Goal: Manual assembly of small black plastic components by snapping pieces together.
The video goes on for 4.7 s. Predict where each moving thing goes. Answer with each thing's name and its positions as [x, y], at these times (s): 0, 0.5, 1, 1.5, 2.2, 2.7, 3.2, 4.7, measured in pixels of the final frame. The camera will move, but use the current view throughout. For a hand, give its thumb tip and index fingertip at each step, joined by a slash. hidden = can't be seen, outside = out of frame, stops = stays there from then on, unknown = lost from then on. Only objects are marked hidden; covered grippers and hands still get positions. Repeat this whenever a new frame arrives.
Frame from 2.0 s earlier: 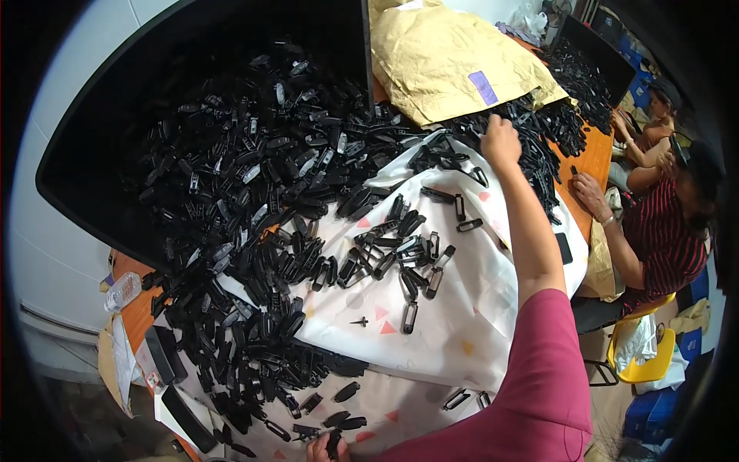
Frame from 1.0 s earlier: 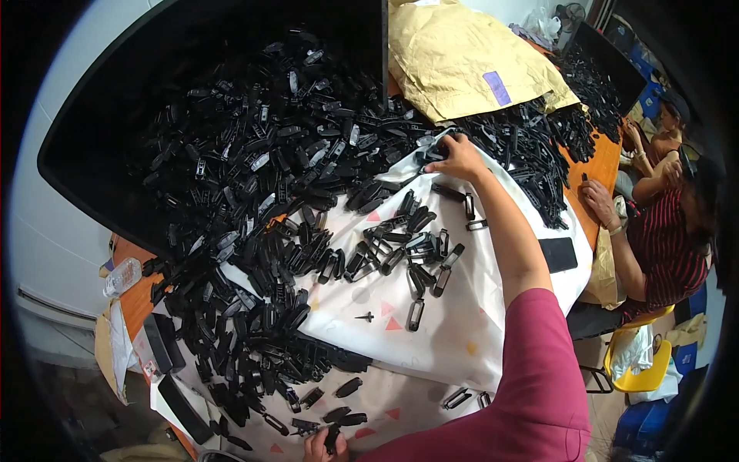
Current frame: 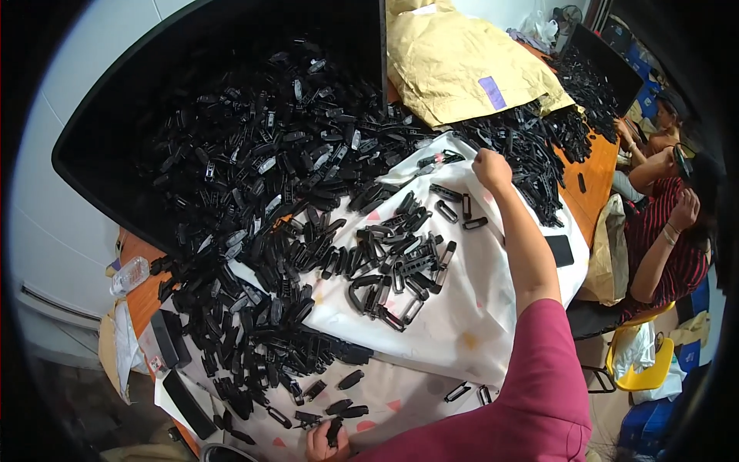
left hand: [339, 428]/[330, 424] [345, 430]/[333, 422] [346, 431]/[332, 422] [344, 427]/[329, 421] [344, 427]/[329, 419] [346, 426]/[331, 419] [343, 426]/[328, 419] [331, 421]/[343, 409]
right hand: [478, 166]/[480, 164] [479, 167]/[487, 167] [460, 153]/[464, 148] [432, 205]/[446, 198] [503, 237]/[508, 230] [422, 237]/[429, 226] [370, 235]/[383, 227] [362, 426]/[353, 415]

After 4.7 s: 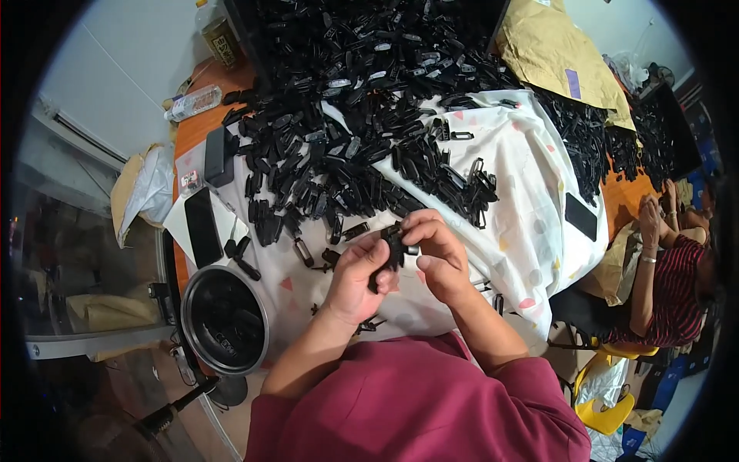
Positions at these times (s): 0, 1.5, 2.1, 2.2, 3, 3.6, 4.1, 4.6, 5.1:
black plastic clip: [383, 260] [386, 258] [225, 317] [218, 321] hidden hidden hidden hidden hidden
black plastic frame piece: [406, 245] [412, 259] hidden hidden hidden hidden hidden hidden hidden
handful of black plastic frames: [450, 185] [450, 185] [450, 185] [450, 185] [441, 178] [432, 219] [404, 249] stops
small bunch of black plastic frames: hidden hidden hidden hidden hidden [451, 146] [451, 146] [429, 147] [418, 185]
left hand: [380, 243]/[393, 239] [400, 263]/[401, 241] [229, 305]/[221, 299] [226, 307]/[215, 302] [420, 192]/[440, 142] [414, 237]/[428, 200] [388, 182]/[391, 155] [405, 169]/[421, 136] [393, 214]/[407, 171]
right hand: [405, 261]/[404, 242] [432, 268]/[423, 245] [461, 204]/[485, 170] [459, 207]/[483, 170] [443, 202]/[456, 155] [426, 241]/[439, 184] [452, 175]/[469, 135] [430, 181]/[431, 129] [409, 215]/[412, 167]

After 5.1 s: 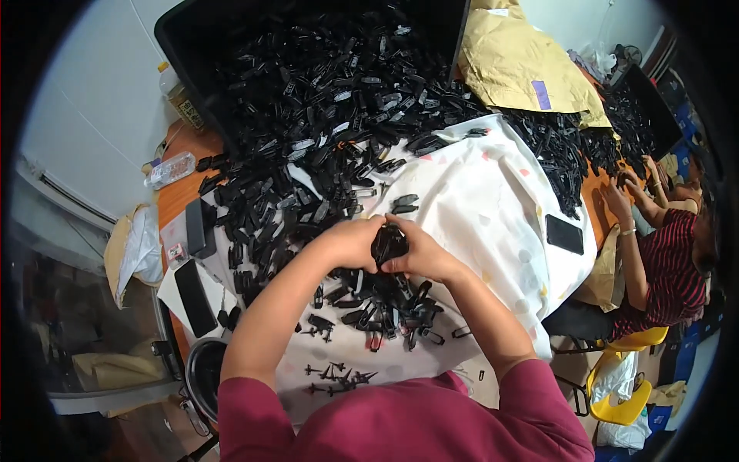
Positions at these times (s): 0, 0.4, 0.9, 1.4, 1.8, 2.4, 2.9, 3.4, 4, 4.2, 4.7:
small bunch of black plastic frames: [389, 244] [367, 292] [358, 303] [358, 303] hidden hidden hidden hidden hidden hidden hidden
black plastic clip: hidden hidden hidden hidden [309, 320] [351, 321] [365, 316] [371, 323] [392, 341] hidden hidden
black plastic frame piece: hidden hidden hidden hidden hidden [382, 306] [392, 307] [391, 323] [401, 342] hidden hidden
left hand: [371, 270]/[380, 224] [336, 308]/[336, 276] [305, 240]/[308, 223] [311, 320]/[306, 308] [310, 328]/[306, 311] [364, 330]/[356, 307] [375, 325]/[371, 302] [379, 331]/[372, 311] [384, 346]/[385, 329] [345, 352]/[345, 342] [320, 323]/[316, 321]
right hand: [385, 270]/[384, 220] [387, 298]/[389, 279] [392, 324]/[394, 289] [398, 325]/[395, 304] [366, 331]/[355, 313] [395, 306]/[373, 291] [398, 316]/[405, 283] [407, 326]/[396, 312] [400, 347]/[399, 335] [386, 357]/[387, 342] [388, 357]/[378, 345]

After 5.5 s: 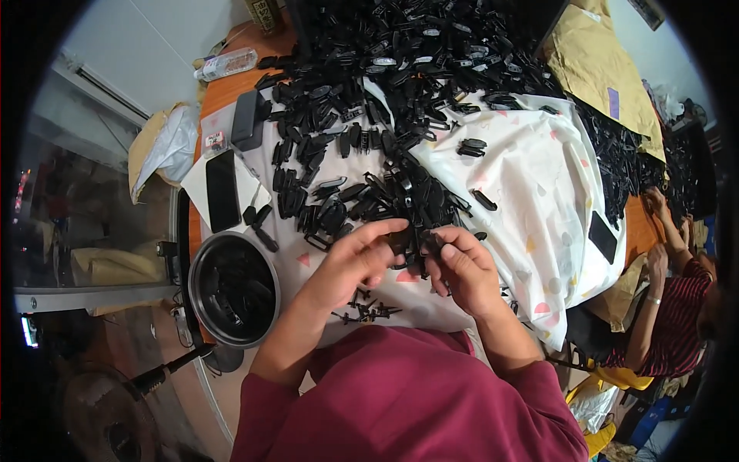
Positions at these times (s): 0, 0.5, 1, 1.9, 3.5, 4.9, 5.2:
black plastic clip: [396, 241] [402, 260] [401, 261] [358, 230] hidden hidden hidden
black plastic frame piece: [432, 243] [425, 260] [418, 259] [371, 233] hidden hidden hidden
black plastic clip: hidden hidden hidden hidden [373, 205] [375, 262] [246, 271]
left hand: [387, 247]/[400, 234] [409, 273]/[408, 242] [410, 267]/[410, 244] [337, 230]/[354, 218] [379, 213]/[373, 191] [364, 268]/[374, 247] [256, 273]/[246, 258]
right hand: [444, 249]/[428, 235] [439, 253]/[433, 254] [422, 262]/[426, 245] [368, 237]/[366, 226] [401, 212]/[404, 187] [389, 272]/[391, 257] [388, 194]/[399, 182]

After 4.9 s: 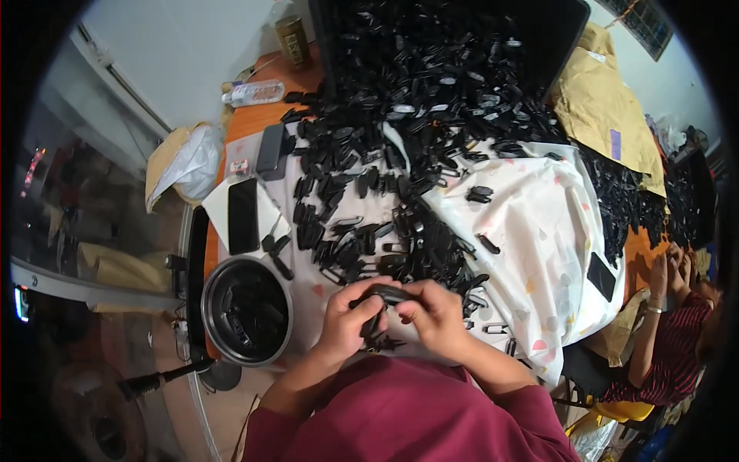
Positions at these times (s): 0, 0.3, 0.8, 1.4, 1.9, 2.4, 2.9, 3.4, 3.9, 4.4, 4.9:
black plastic clip: [387, 293] [261, 292] hidden hidden hidden hidden hidden hidden hidden hidden hidden
black plastic clip: hidden hidden hidden [387, 265] [408, 270] [409, 274] hidden hidden hidden hidden hidden
black plastic frame piece: hidden hidden [432, 225] [430, 265] [429, 271] [419, 278] hidden hidden hidden hidden hidden
black plastic clip: hidden hidden hidden hidden hidden hidden hidden hidden hidden [378, 249] [343, 239]
left hand: [377, 299]/[387, 280] [271, 295]/[263, 279] [364, 241]/[369, 236] [405, 275]/[398, 247] [412, 282]/[414, 257] [404, 280]/[408, 260] [356, 209]/[360, 203] [367, 230]/[369, 220] [378, 243]/[378, 233] [400, 252]/[391, 247] [357, 240]/[351, 222]
right hand: [399, 303]/[402, 290] [401, 233]/[412, 222] [438, 232]/[432, 215] [441, 258]/[432, 253] [445, 262]/[438, 264] [416, 283]/[419, 278] [401, 223]/[410, 217] [412, 221]/[414, 218] [404, 254]/[400, 242] [425, 237]/[422, 230] [390, 218]/[397, 206]

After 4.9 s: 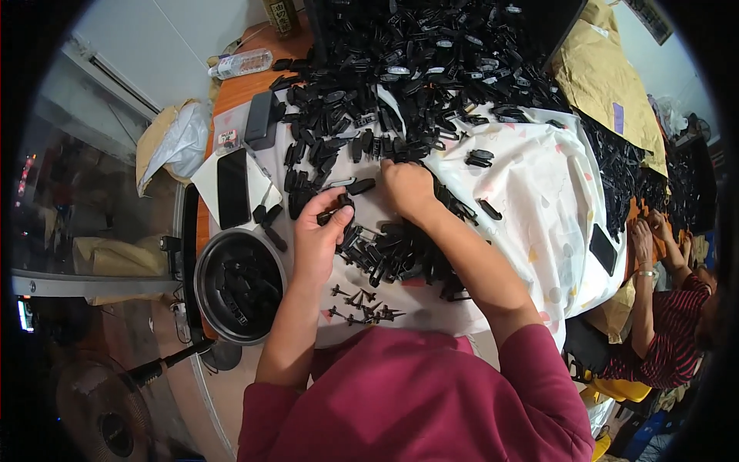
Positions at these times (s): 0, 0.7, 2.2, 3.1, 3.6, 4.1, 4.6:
black plastic clip: [335, 209] [389, 227] hidden hidden hidden hidden hidden
black plastic clip: hidden hidden [366, 193] [382, 207] [395, 214] [319, 255] hidden
black plastic frame piece: hidden hidden [402, 176] [415, 199] [409, 211] [330, 253] hidden
left hand: [349, 209]/[342, 191] [402, 235]/[395, 212] [352, 196]/[353, 191] [405, 211]/[403, 192] [409, 224]/[407, 203] [321, 263]/[322, 247] [326, 195]/[325, 184]
right hand: [384, 186]/[390, 173] [424, 214]/[426, 220] [405, 187]/[399, 173] [422, 206]/[422, 182] [425, 230]/[420, 202] [399, 228]/[403, 211] [417, 171]/[431, 170]

